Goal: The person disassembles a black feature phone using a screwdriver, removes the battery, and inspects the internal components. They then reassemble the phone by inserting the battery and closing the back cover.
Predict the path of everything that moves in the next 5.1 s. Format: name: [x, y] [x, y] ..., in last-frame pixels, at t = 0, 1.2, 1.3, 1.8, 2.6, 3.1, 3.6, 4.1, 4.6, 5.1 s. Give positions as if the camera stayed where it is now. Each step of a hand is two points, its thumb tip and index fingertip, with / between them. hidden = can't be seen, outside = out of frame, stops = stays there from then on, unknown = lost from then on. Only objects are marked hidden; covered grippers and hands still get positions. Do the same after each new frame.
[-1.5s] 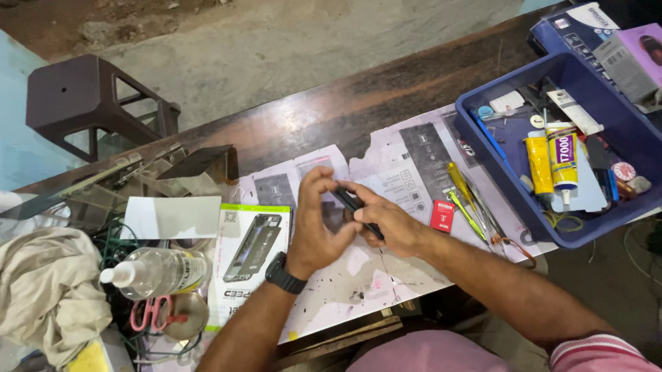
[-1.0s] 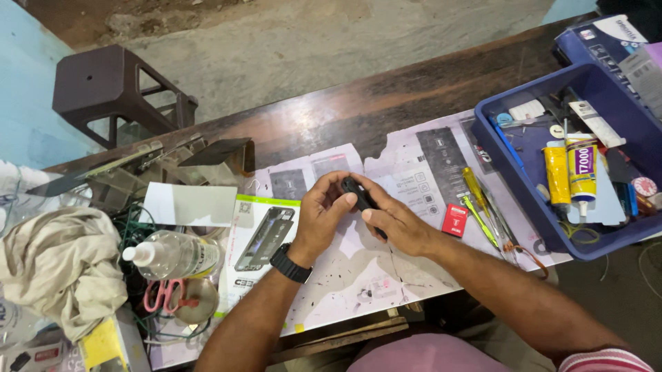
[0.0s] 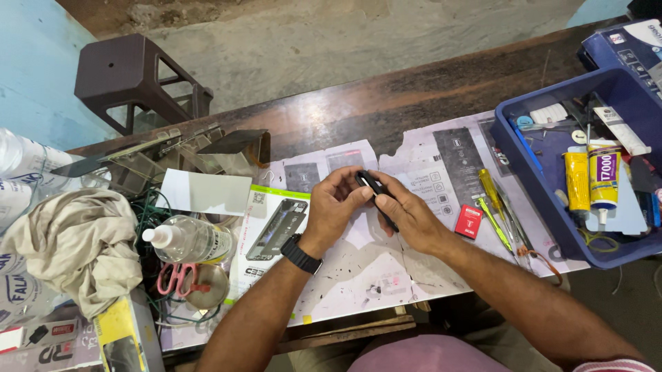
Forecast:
black feature phone body: [378, 198] [373, 218] [372, 217] [372, 216] [374, 217] [371, 210] [381, 204] [393, 201] [389, 198] [385, 198]
black phone front cover with keypad: [374, 198] [365, 219] [364, 218] [364, 217] [364, 217] [359, 211] [349, 204] [353, 189] [348, 181] [348, 181]
left hand: [368, 192]/[365, 172] [374, 204]/[372, 185] [372, 204]/[371, 183] [372, 199]/[371, 180] [368, 200]/[369, 181] [364, 195]/[365, 176] [347, 178]/[353, 166] [351, 184]/[350, 163] [399, 213]/[385, 193] [377, 202]/[383, 193]
right hand: [380, 198]/[369, 175] [372, 228]/[366, 175] [372, 227]/[365, 178] [371, 223]/[368, 179] [374, 223]/[368, 177] [374, 219]/[368, 173] [390, 207]/[383, 169] [402, 204]/[394, 177] [403, 207]/[390, 185] [463, 234]/[471, 202]

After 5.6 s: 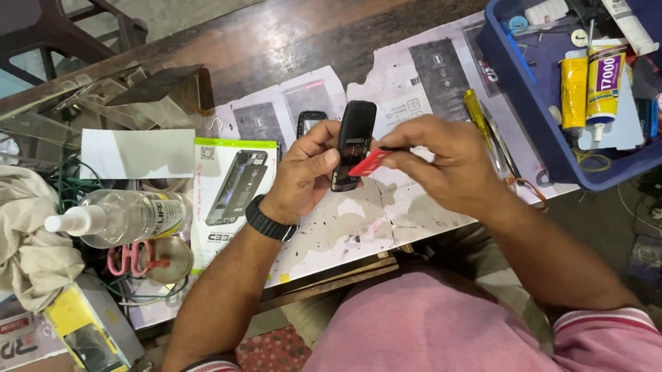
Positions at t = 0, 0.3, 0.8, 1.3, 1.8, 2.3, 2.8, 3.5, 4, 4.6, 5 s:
black feature phone body: [353, 146] [355, 145] [356, 143] [363, 139] [360, 130] [358, 130] [363, 132] [381, 120] [370, 129] stops
black phone front cover with keypad: [310, 124] [310, 124] [310, 124] [310, 124] [310, 124] [310, 124] [310, 124] [315, 142] [298, 132] stops
red phone battery: [369, 162] [357, 166] [355, 162] hidden hidden hidden hidden hidden hidden hidden hidden
left hand: [334, 151]/[355, 130] [335, 153]/[355, 134] [338, 155]/[354, 135] [356, 157]/[361, 129] [359, 153]/[347, 115] [356, 150]/[354, 131] [363, 156]/[359, 132] [327, 154]/[302, 127] [364, 155]/[367, 143] [375, 153]/[381, 130] [369, 148]/[378, 131]
right hand: [387, 162]/[389, 143] [368, 162]/[367, 143] [361, 164]/[367, 139] [368, 150]/[381, 140] [377, 138]/[371, 133] [380, 149]/[372, 144] [383, 145]/[383, 149] [397, 132]/[398, 135] [389, 140]/[390, 144] stops

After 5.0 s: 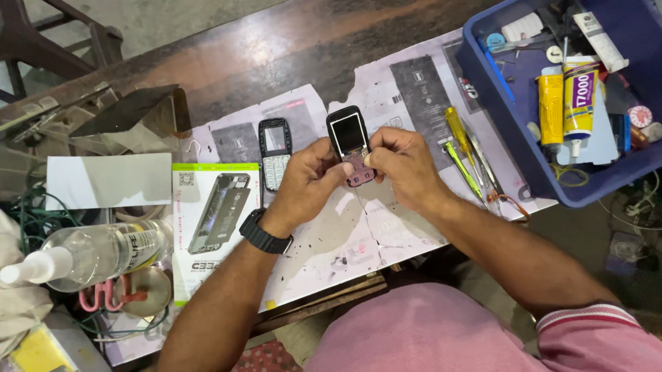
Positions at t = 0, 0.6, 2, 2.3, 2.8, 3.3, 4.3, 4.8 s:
left hand: [348, 168]/[356, 151] [344, 164]/[352, 158] [348, 167]/[340, 172] [348, 167]/[348, 162] stops

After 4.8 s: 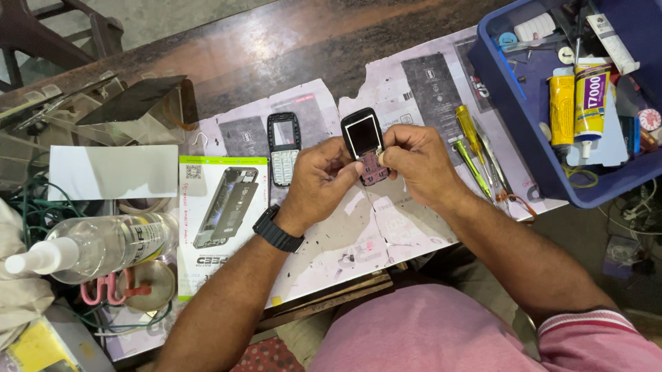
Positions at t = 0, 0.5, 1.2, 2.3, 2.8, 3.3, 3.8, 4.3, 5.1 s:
black feature phone body: [365, 147] [365, 148] [365, 148] [366, 147] [360, 133] [359, 139] stops
left hand: [361, 166]/[362, 160] [360, 168]/[361, 162] [359, 167]/[365, 153] [360, 168]/[366, 155] [351, 154]/[357, 145] [352, 157]/[356, 151] [352, 161]/[358, 149] stops
right hand: [384, 156]/[385, 161] [384, 157]/[384, 162] [381, 155]/[384, 162] [382, 156]/[383, 162] [381, 155]/[379, 156] [386, 155]/[375, 149] [379, 156]/[376, 154] stops

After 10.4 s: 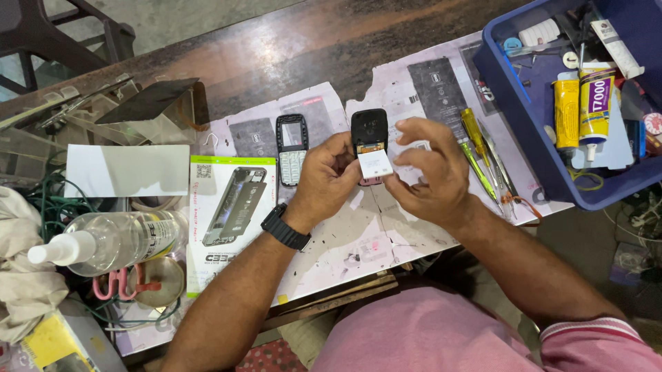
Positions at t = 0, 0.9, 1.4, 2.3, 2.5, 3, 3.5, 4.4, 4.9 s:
black feature phone body: [370, 148] [375, 150] [354, 150] [359, 153] [357, 147] [386, 170] [383, 162] [373, 170] [373, 170]
red phone battery: hidden hidden [349, 164] [358, 172] [364, 171] [441, 170] stops
left hand: [364, 162]/[371, 147] [368, 160]/[355, 130] [337, 144]/[356, 143] [345, 144]/[358, 150] [351, 140]/[353, 146] [386, 190]/[379, 172] [383, 184]/[374, 165] [355, 235]/[331, 209] outside/[206, 344]
right hand: [383, 169]/[401, 155] [385, 132]/[388, 113] [371, 174]/[373, 150] [360, 178]/[377, 165] [376, 169]/[389, 159] [308, 61]/[311, 4] [265, 15]/outside [443, 205]/[424, 190] [466, 204]/[419, 164]

